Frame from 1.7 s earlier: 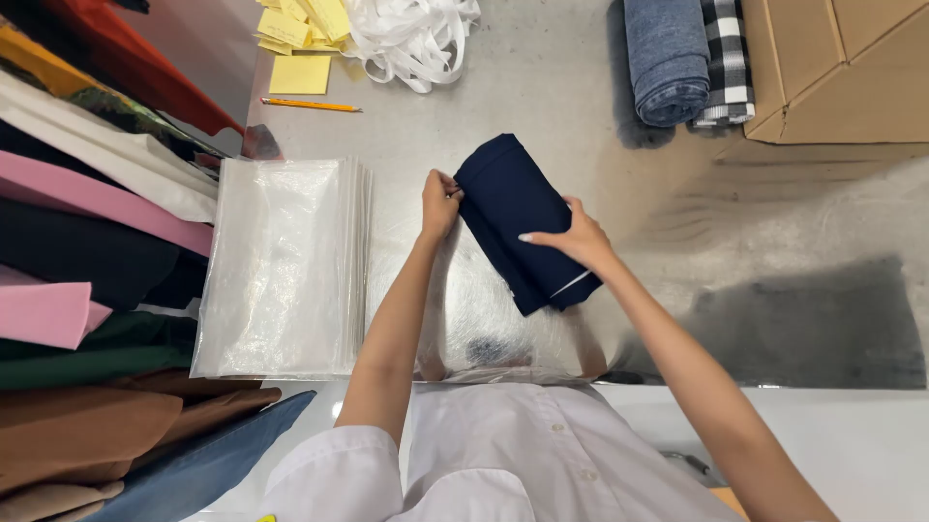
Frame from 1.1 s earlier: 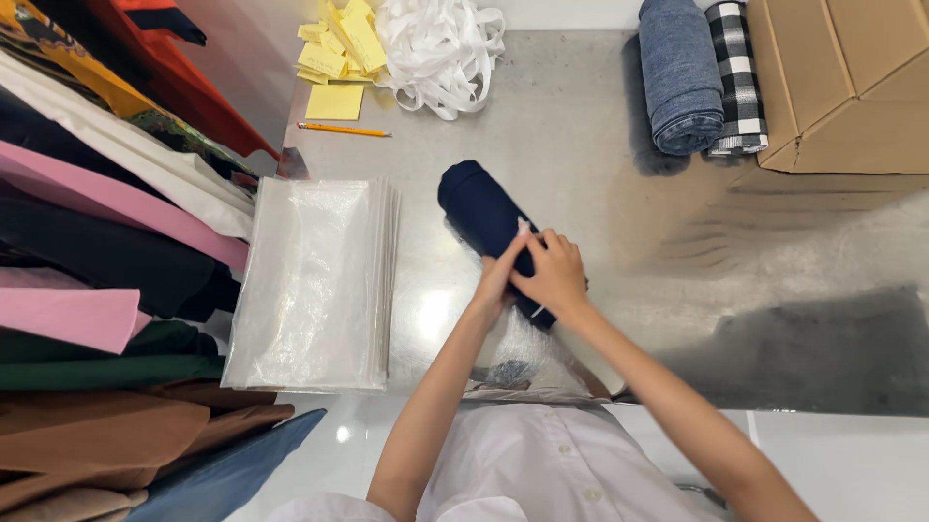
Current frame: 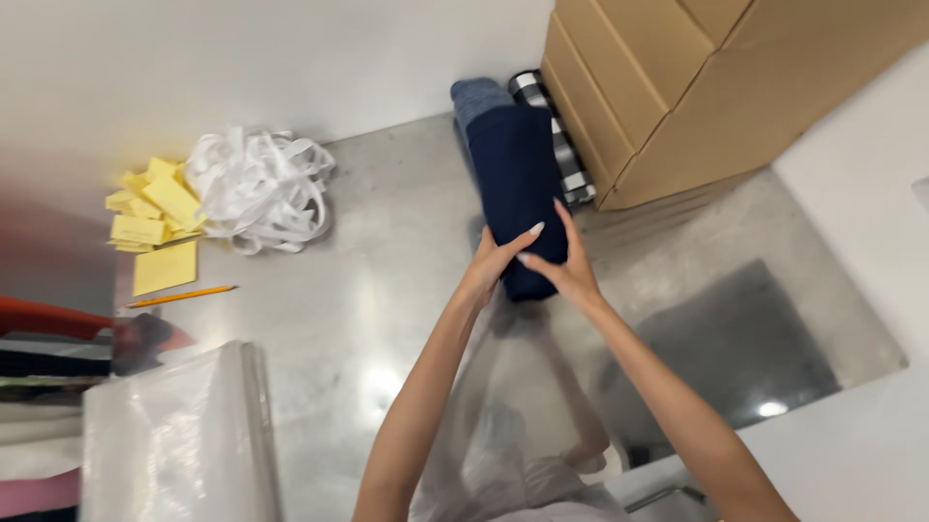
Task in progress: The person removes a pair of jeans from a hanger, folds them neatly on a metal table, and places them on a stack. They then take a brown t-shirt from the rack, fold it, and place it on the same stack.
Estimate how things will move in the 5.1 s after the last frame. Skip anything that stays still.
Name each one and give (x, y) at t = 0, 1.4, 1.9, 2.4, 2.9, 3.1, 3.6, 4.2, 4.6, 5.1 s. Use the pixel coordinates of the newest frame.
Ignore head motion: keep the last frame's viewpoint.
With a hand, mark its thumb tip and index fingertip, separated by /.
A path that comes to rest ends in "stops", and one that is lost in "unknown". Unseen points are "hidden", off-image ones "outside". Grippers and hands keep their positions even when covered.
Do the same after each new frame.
rolled navy garment: (518, 196) (540, 133) stops
left hand: (548, 226)/(505, 214) (551, 334)/(564, 315) outside outside outside outside unknown
right hand: (517, 254)/(556, 196) (711, 323)/(693, 304) outside outside outside outside unknown

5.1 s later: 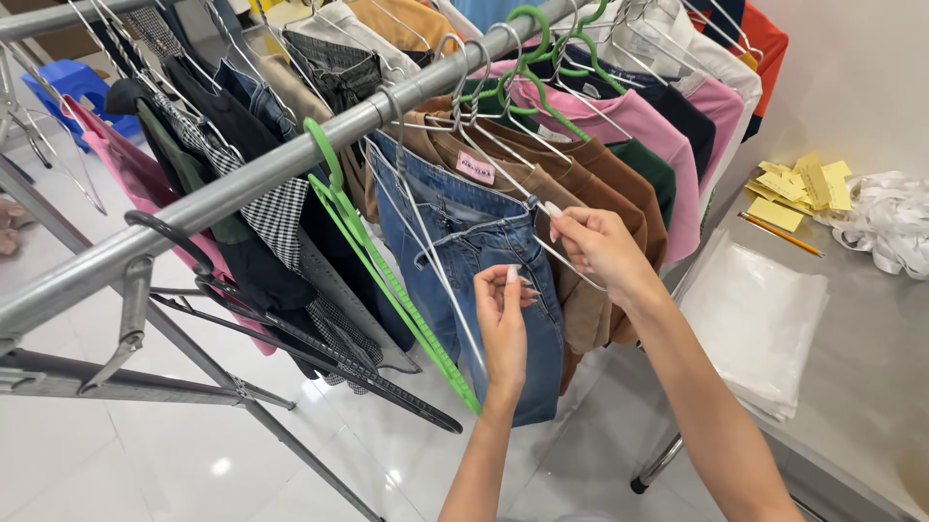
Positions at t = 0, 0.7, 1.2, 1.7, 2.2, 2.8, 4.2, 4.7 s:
blue jeans with brown patch: (472, 283) (507, 290) (600, 449) outside outside outside outside outside
white notched wire hanger: (486, 181) (557, 211) (656, 430) outside outside outside outside outside
left hand: (512, 275)/(511, 272) (509, 317)/(510, 315) (550, 382)/(502, 371) (622, 464)/(595, 450) outside/(677, 503) outside/(687, 501) outside outside
right hand: (556, 220)/(553, 238) (690, 309)/(683, 333) outside outside outside outside outside outside

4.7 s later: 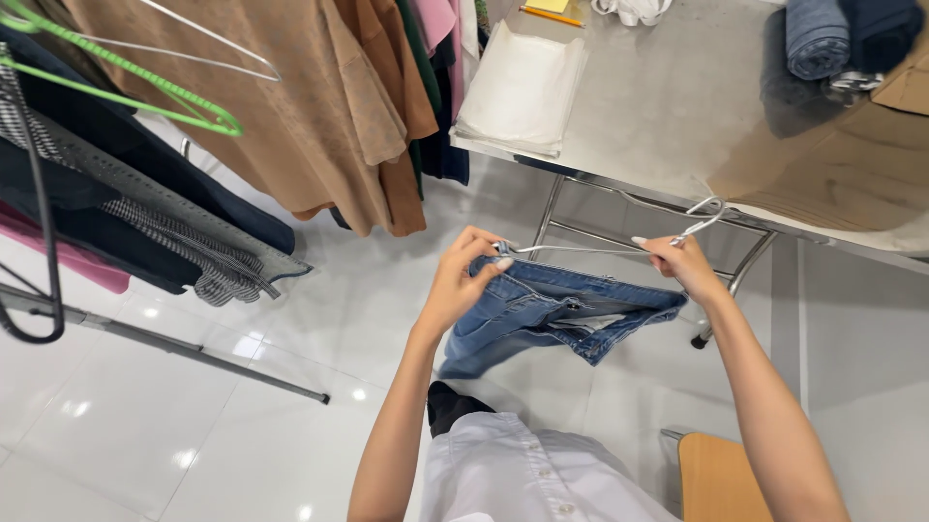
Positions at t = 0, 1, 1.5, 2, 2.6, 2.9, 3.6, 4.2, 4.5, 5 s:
blue jeans with brown patch: (544, 312) (566, 327) (548, 321) (517, 320) (520, 340) (530, 336) (537, 340) (554, 353) (557, 361) (540, 332)
white notched wire hanger: (624, 261) (634, 282) (610, 278) (576, 298) (558, 315) (569, 297) (590, 202) (642, 201) (644, 207) (631, 221)
left hand: (510, 263)/(497, 263) (516, 272)/(510, 276) (486, 250)/(483, 250) (440, 240)/(435, 240) (419, 236)/(436, 246) (436, 248)/(449, 260) (552, 252)/(549, 275) (590, 281)/(574, 292) (617, 292)/(590, 298) (616, 306)/(579, 293)
right hand: (640, 240)/(657, 267) (654, 264)/(657, 295) (633, 262)/(641, 295) (594, 287)/(590, 300) (563, 298)/(581, 334) (598, 286)/(610, 316) (633, 212)/(617, 242) (687, 205)/(667, 229) (681, 210)/(667, 230) (661, 227)/(658, 235)

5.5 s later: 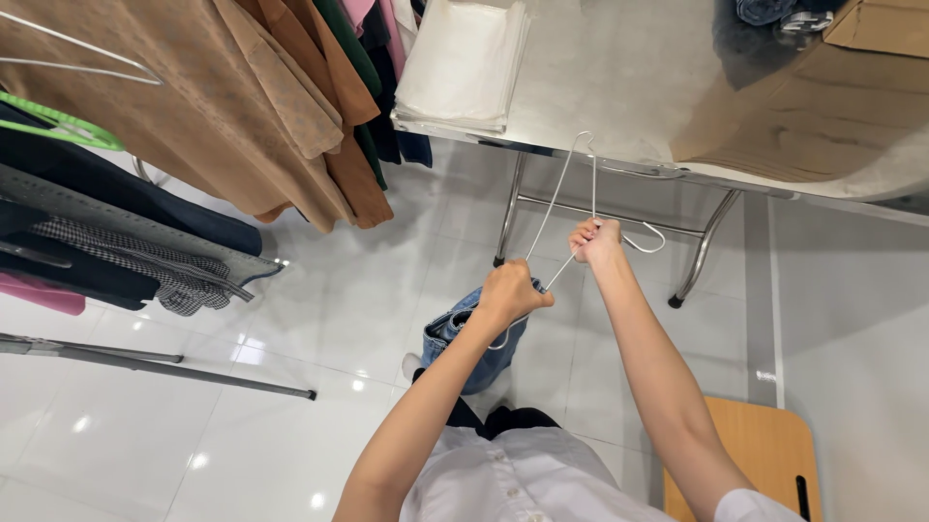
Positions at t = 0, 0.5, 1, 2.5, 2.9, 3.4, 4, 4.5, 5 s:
blue jeans with brown patch: (472, 341) (487, 349) (479, 330) (261, 232) (244, 200) (273, 233) (270, 245) (259, 249) (326, 240)
white notched wire hanger: (566, 232) (618, 185) (547, 271) (118, 36) outside outside outside outside outside
plain white wire hanger: (80, 52) (80, 52) (80, 52) (80, 52) (80, 52) (25, 90) outside outside outside
green plastic hanger: (58, 122) (58, 122) (58, 122) (58, 122) (58, 122) (58, 122) outside outside outside
left hand: (557, 296)/(522, 283) (511, 306)/(494, 298) (501, 246)/(473, 263) (191, 86)/(251, 132) (181, 64)/(239, 118) (206, 135)/(232, 142) (202, 161)/(232, 165) (221, 146)/(249, 152) (264, 102)/(285, 109)
right hand: (593, 221)/(597, 226) (653, 173)/(655, 183) (545, 223)/(558, 246) (212, 48)/(189, 37) outside (37, 62)/(1, 39) outside (178, 145)/(154, 100) (337, 137)/(333, 131)

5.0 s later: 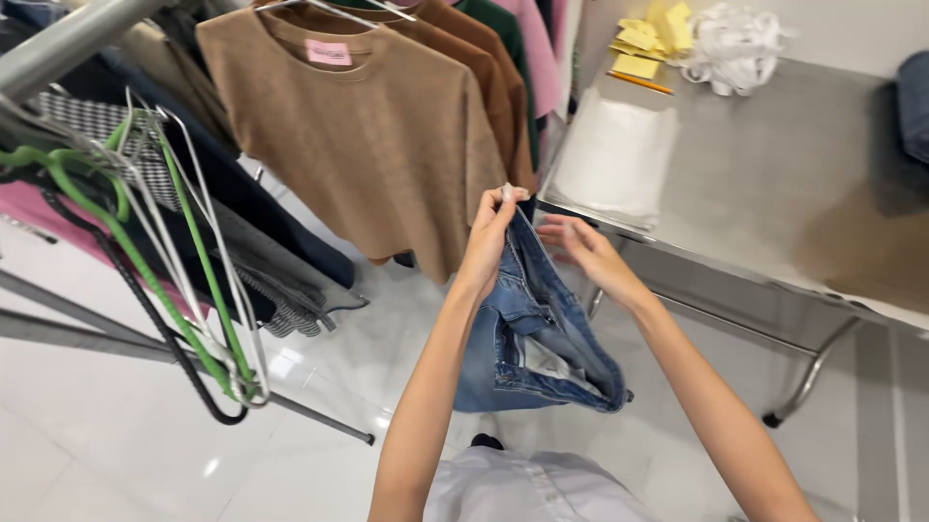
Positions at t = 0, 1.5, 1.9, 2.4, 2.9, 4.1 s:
blue jeans with brown patch: (537, 331) (796, 328) (805, 262) (863, 278) outside outside
left hand: (511, 191)/(522, 197) (783, 234)/(768, 226) (927, 235)/(903, 237) (903, 243)/(906, 238) outside outside
right hand: (561, 229)/(542, 217) (924, 276)/(888, 277) outside/(880, 248) (923, 241)/(887, 245) outside outside

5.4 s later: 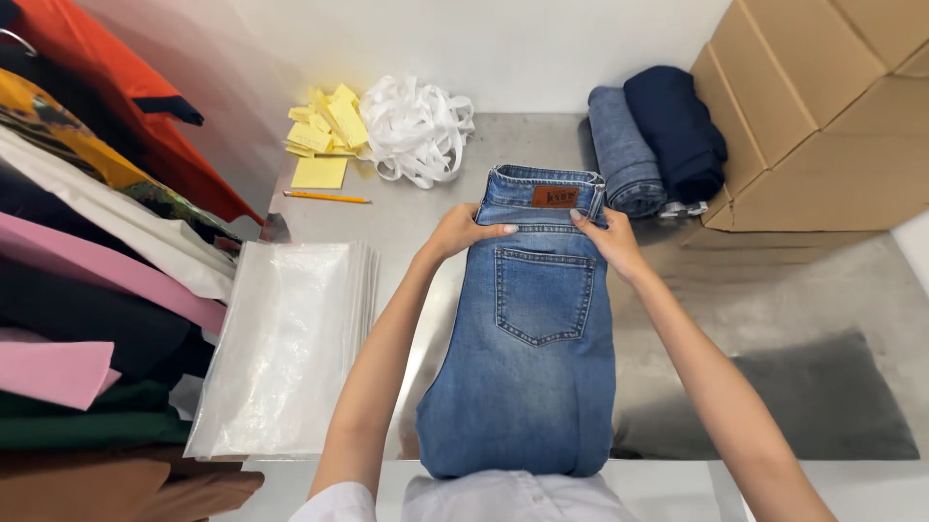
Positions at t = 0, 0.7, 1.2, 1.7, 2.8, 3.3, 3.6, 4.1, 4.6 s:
blue jeans with brown patch: (530, 322) (518, 308) (516, 337) (517, 342) (517, 339) (515, 365) (512, 379) (513, 373) (520, 370)
left hand: (521, 233)/(505, 225) (472, 170)/(487, 203) (499, 260)/(489, 259) (502, 279)/(501, 261) (495, 294)/(505, 256) (493, 289)/(501, 281) (493, 321)/(500, 308) (516, 366)/(505, 326) (515, 354)/(511, 319)
right hand: (566, 209)/(567, 212) (542, 231)/(550, 206) (562, 274)/(540, 269) (517, 292)/(507, 253) (541, 291)/(533, 251) (551, 284)/(540, 274) (549, 326)/(534, 303) (559, 366)/(597, 299) (537, 349)/(520, 288)

